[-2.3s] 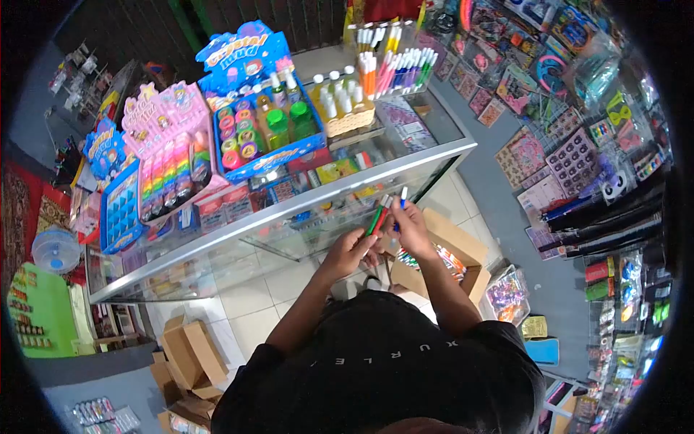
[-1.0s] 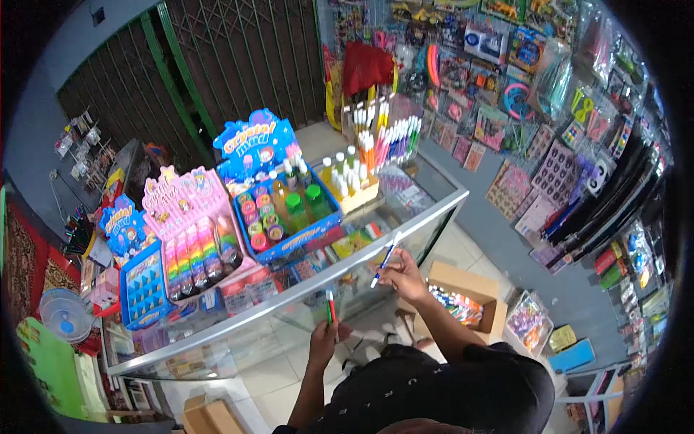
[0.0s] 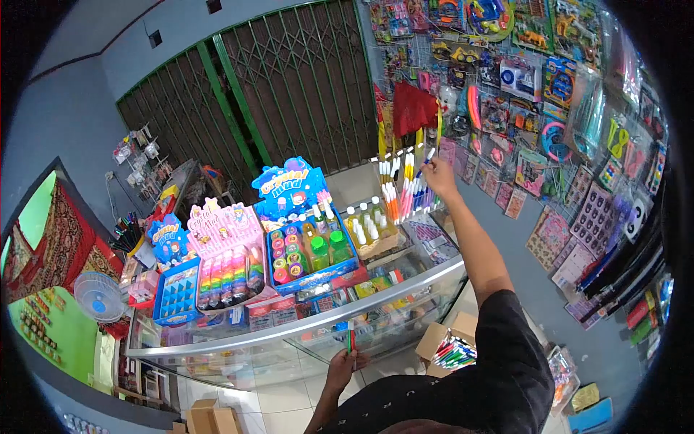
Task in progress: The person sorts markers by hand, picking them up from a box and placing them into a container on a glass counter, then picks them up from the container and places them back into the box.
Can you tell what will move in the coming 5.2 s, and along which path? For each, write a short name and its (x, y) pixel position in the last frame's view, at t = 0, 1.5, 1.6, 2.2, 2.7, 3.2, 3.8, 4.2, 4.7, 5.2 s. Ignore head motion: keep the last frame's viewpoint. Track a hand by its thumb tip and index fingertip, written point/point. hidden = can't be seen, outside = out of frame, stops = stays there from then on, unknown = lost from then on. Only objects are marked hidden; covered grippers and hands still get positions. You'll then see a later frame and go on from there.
red marker with white cap: (352, 340) (349, 340) (341, 332) (324, 267) (364, 313) (368, 329) (431, 230) (435, 164) (426, 160) hidden
green marker with white cap: (348, 341) (345, 341) (337, 333) (320, 273) (359, 320) (352, 335) (342, 340) (342, 339) (342, 336) (346, 334)
left hand: (354, 351)/(359, 350) (350, 351)/(356, 349) (345, 346)/(351, 341) (333, 287)/(334, 276) (365, 333)/(368, 326) (358, 346)/(366, 339) (349, 351)/(354, 343) (349, 350)/(352, 341) stops
right hand: (425, 165)/(430, 165) (404, 201)/(404, 198) (395, 240)/(393, 241) (366, 306)/(365, 301) (371, 318)/(367, 309) (369, 320)/(368, 322) (427, 243)/(426, 236) (442, 169)/(441, 163) (431, 155)/(433, 144) (422, 175)/(421, 167)

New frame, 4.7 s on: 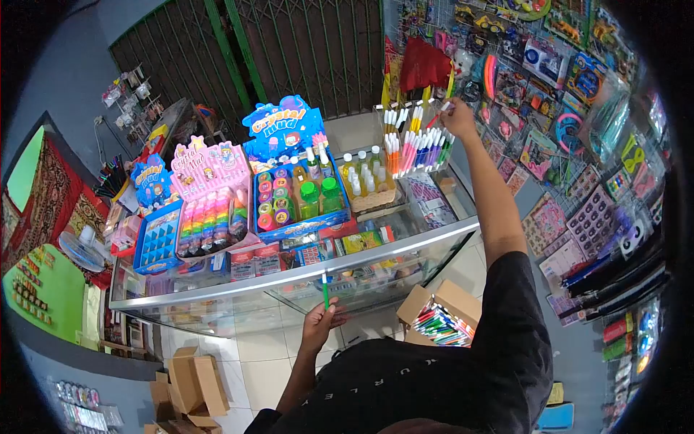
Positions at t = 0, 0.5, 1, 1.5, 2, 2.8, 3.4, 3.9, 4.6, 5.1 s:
green marker with white cap: (325, 294) (330, 292) (336, 285) (345, 285) (345, 285) (350, 287) (339, 264) (364, 260) (454, 134) hidden
left hand: (332, 308)/(336, 298) (334, 305)/(340, 296) (337, 298)/(345, 293) (345, 301)/(350, 291) (344, 300)/(352, 290) (348, 302)/(355, 294) (339, 283)/(345, 270) (354, 294)/(355, 268) (355, 303)/(355, 288) (356, 306)/(357, 293)
right hand: (443, 112)/(446, 102) (431, 131)/(432, 123) (351, 285)/(342, 275) (361, 312)/(357, 303) outside outside (372, 367)/(387, 347) (372, 270)/(359, 255) (456, 131)/(459, 129) (454, 131)/(459, 128)

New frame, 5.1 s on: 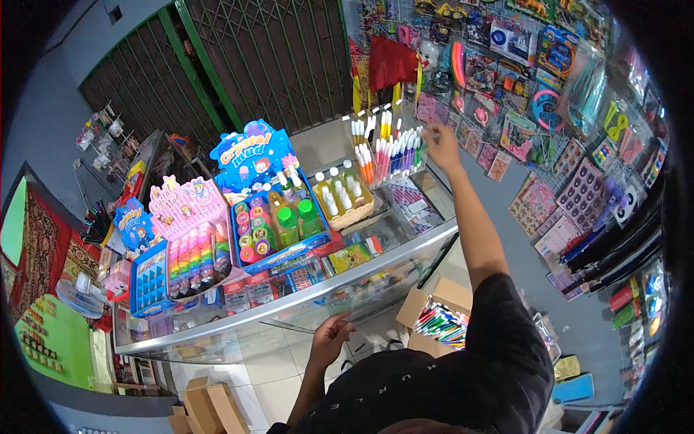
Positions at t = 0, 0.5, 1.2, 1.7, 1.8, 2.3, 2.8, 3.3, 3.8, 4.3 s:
pink marker with white cap: hidden hidden hidden hidden hidden hidden hidden hidden (450, 324) (470, 304)
left hand: (349, 327)/(348, 314) (383, 322)/(387, 313) (424, 328)/(427, 323) (416, 324)/(414, 320) (414, 328)/(412, 326) (409, 338)/(406, 336) (413, 338)/(410, 337) (409, 345)/(406, 344) (402, 343)/(400, 340) (392, 319)/(394, 315)
right hand: (426, 132)/(431, 127) (425, 307)/(427, 306) (440, 370)/(440, 372) (444, 330)/(444, 331) (450, 325)/(448, 330) (471, 313)/(467, 317) (466, 333)/(459, 336) (440, 317)/(434, 328) (442, 325)/(437, 334) (460, 309)/(450, 316)

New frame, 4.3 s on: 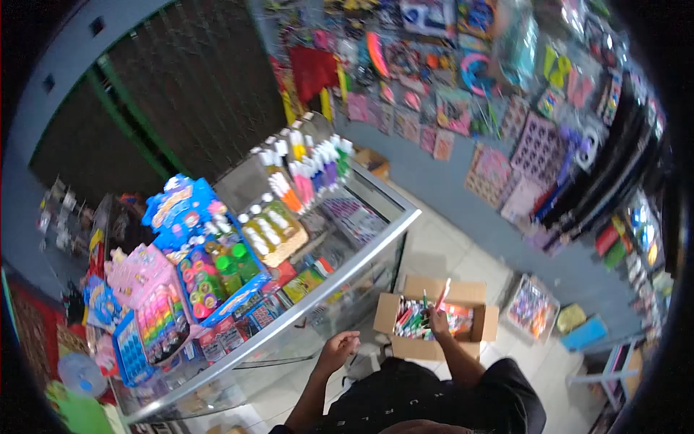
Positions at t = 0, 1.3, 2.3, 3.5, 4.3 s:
pink marker with white cap: (441, 298) (280, 336) (318, 292) (306, 173) hidden
orange marker with white cap: hidden (237, 335) (289, 359) (285, 367) (264, 349)
green marker with white cap: hidden (231, 343) (286, 365) (283, 373) (264, 358)
left hand: (355, 340)/(358, 335) (237, 338)/(247, 327) (294, 358)/(301, 363) (290, 365)/(298, 369) (270, 352)/(272, 340)
right hand: (431, 306)/(423, 315) (283, 350)/(294, 359) (325, 296)/(318, 301) (318, 166)/(324, 154) (302, 301)/(299, 291)

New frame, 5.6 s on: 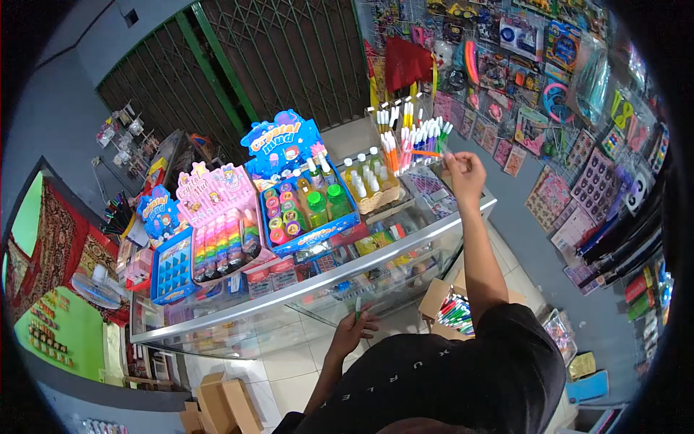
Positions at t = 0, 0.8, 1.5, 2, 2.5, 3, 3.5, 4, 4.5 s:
orange marker with white cap: (430, 154) (394, 133) hidden hidden hidden hidden hidden hidden hidden
green marker with white cap: (357, 315) (348, 321) (359, 298) (434, 227) (469, 137) (444, 129) hidden hidden hidden
left hand: (365, 314)/(369, 305) (353, 318)/(359, 311) (366, 297)/(372, 305) (390, 314)/(392, 314) (375, 321)/(377, 318) (372, 320)/(373, 317) stops
right hand: (450, 156)/(455, 158) (403, 136)/(399, 132) (384, 282)/(381, 271) (446, 218)/(453, 214) (483, 135)/(484, 133) (444, 124)/(443, 116) (446, 123)/(445, 121) (446, 126)/(445, 121) (408, 137)/(407, 135)

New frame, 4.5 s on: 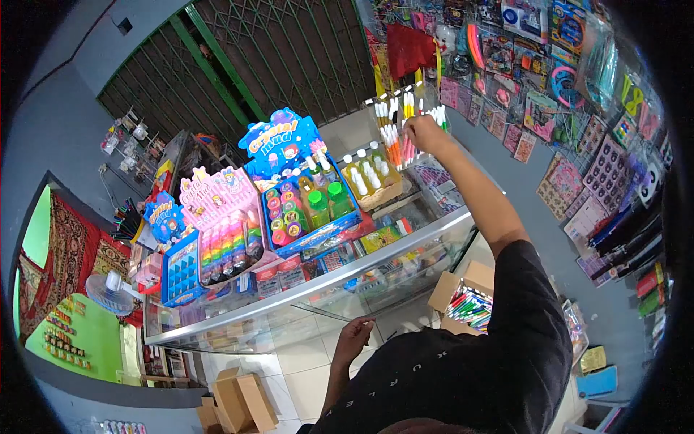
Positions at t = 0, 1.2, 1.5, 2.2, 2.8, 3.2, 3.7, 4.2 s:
bunch of red markers: hidden hidden hidden hidden hidden (452, 302) (456, 298) (467, 301)
left hand: (371, 323)/(374, 320) (412, 318)/(415, 317) (438, 317)/(440, 316) (445, 306)/(446, 307) (424, 334)/(422, 336) (420, 338)/(418, 340) (420, 334)/(418, 335) (420, 329)/(419, 331)
right hand: (408, 130)/(407, 128) (436, 299)/(443, 299) (494, 306)/(496, 303) (478, 337)/(478, 340) (454, 304)/(454, 301) (454, 301)/(454, 298) (455, 310)/(456, 311) (471, 302)/(470, 303)

